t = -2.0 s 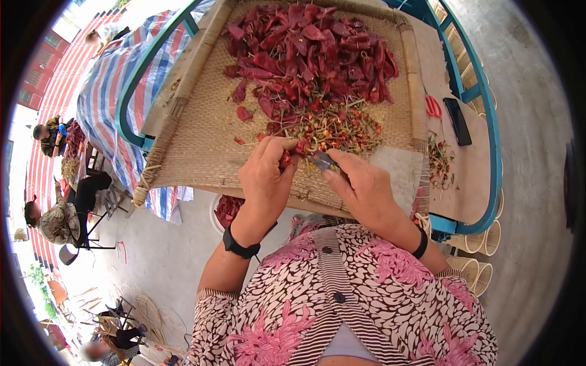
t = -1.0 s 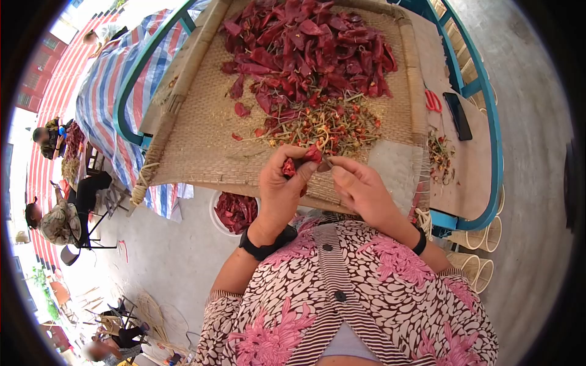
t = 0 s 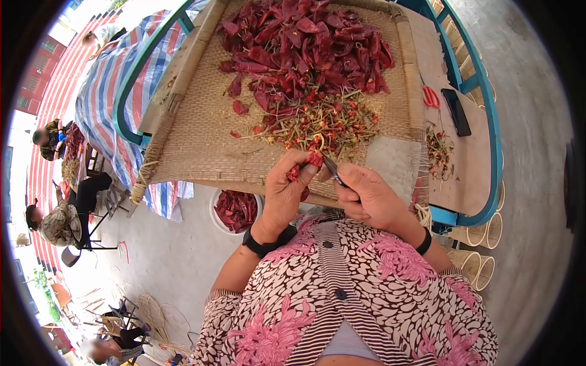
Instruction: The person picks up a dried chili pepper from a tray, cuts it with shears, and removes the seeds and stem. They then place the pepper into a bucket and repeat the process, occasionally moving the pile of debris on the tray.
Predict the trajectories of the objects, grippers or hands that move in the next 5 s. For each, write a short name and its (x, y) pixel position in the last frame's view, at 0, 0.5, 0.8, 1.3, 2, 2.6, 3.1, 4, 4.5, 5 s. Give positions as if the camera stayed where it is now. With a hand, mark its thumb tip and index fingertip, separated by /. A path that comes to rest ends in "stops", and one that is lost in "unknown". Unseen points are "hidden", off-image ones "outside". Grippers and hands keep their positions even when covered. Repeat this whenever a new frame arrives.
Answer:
small blue-handled shears: (334, 172) (334, 162) (333, 162) (332, 158) (349, 154) (351, 157) (349, 159) (343, 151) (329, 150) (332, 143)
bunch of dried red chilies: (303, 167) (308, 165) (311, 163) (303, 160) (230, 132) (242, 93) (238, 108) (278, 162) (291, 163) (291, 167)
left hand: (315, 166)/(317, 159) (312, 163)/(312, 151) (316, 163)/(315, 150) (313, 158)/(308, 152) (248, 132)/(239, 135) (244, 101)/(238, 89) (237, 115)/(235, 105) (274, 146)/(283, 144) (290, 148)/(300, 148) (308, 169)/(305, 149)
right hand: (345, 169)/(325, 175) (334, 170)/(332, 157) (342, 161)/(332, 174) (333, 164)/(330, 157) (355, 144)/(342, 154) (356, 148)/(341, 158) (353, 149)/(344, 162) (327, 160)/(330, 153) (312, 161)/(320, 146) (324, 162)/(322, 158)

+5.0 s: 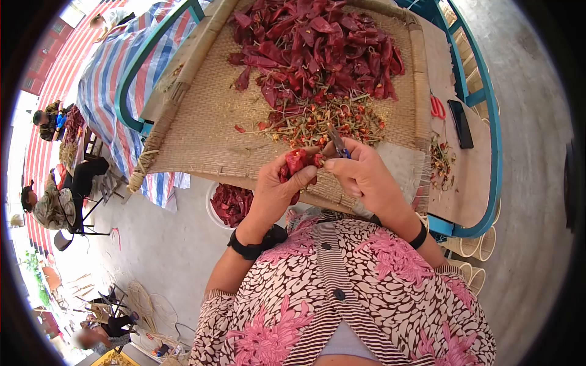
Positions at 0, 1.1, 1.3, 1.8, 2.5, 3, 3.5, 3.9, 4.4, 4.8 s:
small blue-handled shears: (341, 146) (330, 169) (330, 169) (327, 170) (354, 166) (374, 133) (368, 132) (361, 148) (317, 232) (292, 233)
bunch of dried red chilies: (297, 167) (290, 169) (290, 169) (294, 170) (304, 178) (301, 192) (210, 141) (200, 188) (223, 202) (224, 211)
left hand: (314, 171)/(312, 149) (304, 165)/(300, 161) (306, 164)/(299, 163) (313, 172)/(308, 170) (318, 177)/(314, 173) (315, 205)/(313, 198) (217, 136)/(221, 132) (211, 188)/(212, 184) (231, 203)/(222, 200) (236, 214)/(226, 211)
right hand: (332, 165)/(329, 161) (324, 178)/(326, 157) (323, 176)/(326, 158) (324, 175)/(326, 168) (331, 173)/(331, 168) (358, 133)/(356, 142) (358, 137)/(353, 134) (348, 157)/(344, 154) (301, 239)/(305, 233) (289, 241)/(289, 242)

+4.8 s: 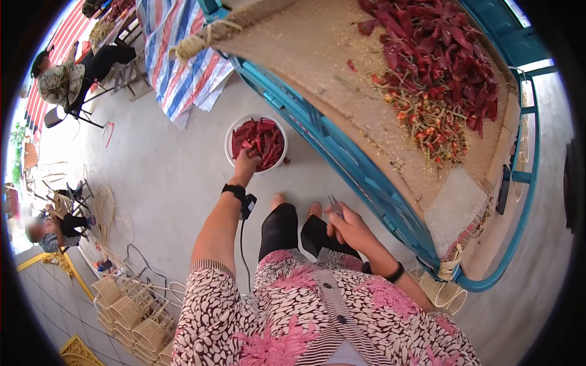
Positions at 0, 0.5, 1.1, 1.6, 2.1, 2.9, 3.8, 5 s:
small blue-handled shears: (337, 210) (296, 171) (291, 172) (284, 173) (288, 204) (296, 215) (292, 204) hidden
white bucket full of chilies: (256, 144) (256, 144) (256, 144) (256, 144) (256, 144) (235, 164) (265, 178) (232, 209)
small dried chili piece: (287, 161) hidden hidden (274, 174) hidden hidden hidden hidden
left hand: (261, 159)/(251, 151) (273, 244)/(267, 226) (258, 228)/(253, 218) (271, 232)/(268, 225) (251, 177)/(248, 177) (238, 196)/(235, 194) (243, 196)/(242, 192) (226, 240)/(232, 233)
right hand: (331, 217)/(327, 218) (289, 174)/(290, 174) (285, 160)/(286, 160) (277, 175)/(278, 173) (279, 207)/(281, 205) (289, 217)/(291, 215) (284, 197)/(287, 193) (270, 223)/(272, 218)

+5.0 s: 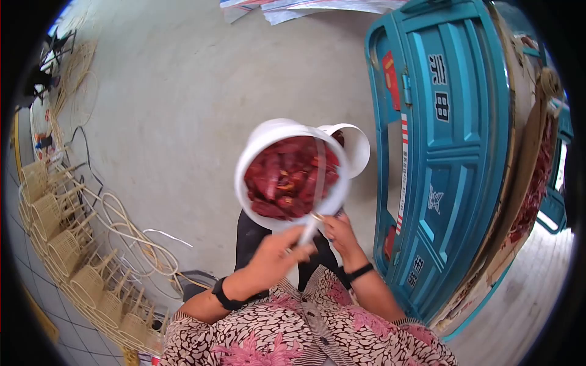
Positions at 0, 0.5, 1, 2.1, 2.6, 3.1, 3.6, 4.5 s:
small blue-handled shears: hidden (348, 220) (326, 182) (338, 201) (400, 239) (474, 288) (494, 289) (525, 221)
white bucket full of chilies: (291, 177) (223, 152) (262, 139) (266, 129) stops
white bucket with few chilies: (348, 149) (348, 149) (342, 151) (309, 154) (298, 115) stops
left hand: (310, 245)/(313, 232) (228, 170)/(228, 165) (254, 160)/(256, 155) (260, 196)/(256, 191) (224, 210)/(223, 201) (320, 208)/(313, 193) (315, 215)/(310, 199) (331, 207)/(336, 185)
right hand: (322, 216)/(326, 210) (339, 215)/(337, 213) (332, 172)/(330, 174) (327, 203)/(326, 200) (303, 186)/(300, 191) (472, 296)/(473, 280) (495, 288)/(495, 279) (522, 220)/(521, 218)

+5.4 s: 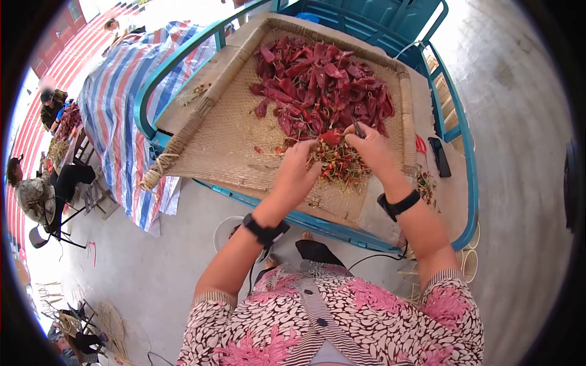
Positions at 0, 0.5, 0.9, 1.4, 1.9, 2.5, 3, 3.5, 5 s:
small blue-handled shears: (358, 130) (355, 136) (339, 147) (341, 146) (333, 150) (337, 157) (338, 166) (342, 176) (358, 170)
bright red dried chili: (331, 138) (318, 139) (311, 137) (310, 143) (315, 150) (321, 153) (320, 168) (325, 165) (313, 167)
left hand: (319, 162)/(317, 144) (325, 146)/(321, 134) (319, 144)/(317, 129) (300, 134)/(315, 136) (309, 148)/(315, 146) (315, 151)/(317, 154) (321, 168)/(320, 165) (323, 167)/(321, 165) (318, 169)/(321, 164)
right hand: (348, 137)/(348, 136) (352, 137)/(357, 136) (337, 150)/(335, 137) (342, 154)/(340, 138) (340, 158)/(337, 145) (342, 157)/(335, 166) (339, 172)/(344, 162) (345, 163)/(338, 170) (342, 173)/(346, 159)

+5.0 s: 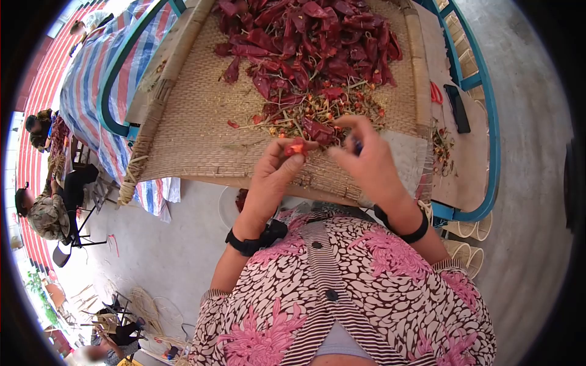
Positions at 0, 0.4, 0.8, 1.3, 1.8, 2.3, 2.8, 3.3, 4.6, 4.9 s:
small blue-handled shears: (356, 145) (341, 133) (348, 133) (342, 120) (329, 148) (335, 152) (332, 152) (339, 152) (347, 79) (329, 83)
bright red dried chili: (294, 149) (283, 136) (316, 137) (301, 144) (294, 153) (306, 157) (311, 160) (312, 162) (288, 143) (280, 164)
dark red dried chili: (318, 132) (319, 130) (327, 143) (311, 133) (302, 140) (311, 145) (318, 149) (318, 151) (292, 135) (282, 155)
left hand: (300, 152)/(304, 142) (301, 145)/(292, 124) (323, 139)/(321, 108) (313, 145)/(312, 130) (299, 150)/(299, 138) (307, 155)/(309, 139) (313, 156)/(312, 148) (314, 161)/(315, 147) (316, 131)/(306, 135) (306, 152)/(296, 153)
right hand: (334, 151)/(340, 130) (338, 142)/(347, 135) (340, 143)/(349, 138) (341, 129)/(342, 122) (329, 157)/(330, 138) (338, 162)/(340, 148) (336, 154)/(332, 157) (335, 157)/(346, 144) (340, 85)/(347, 84) (330, 90)/(339, 86)

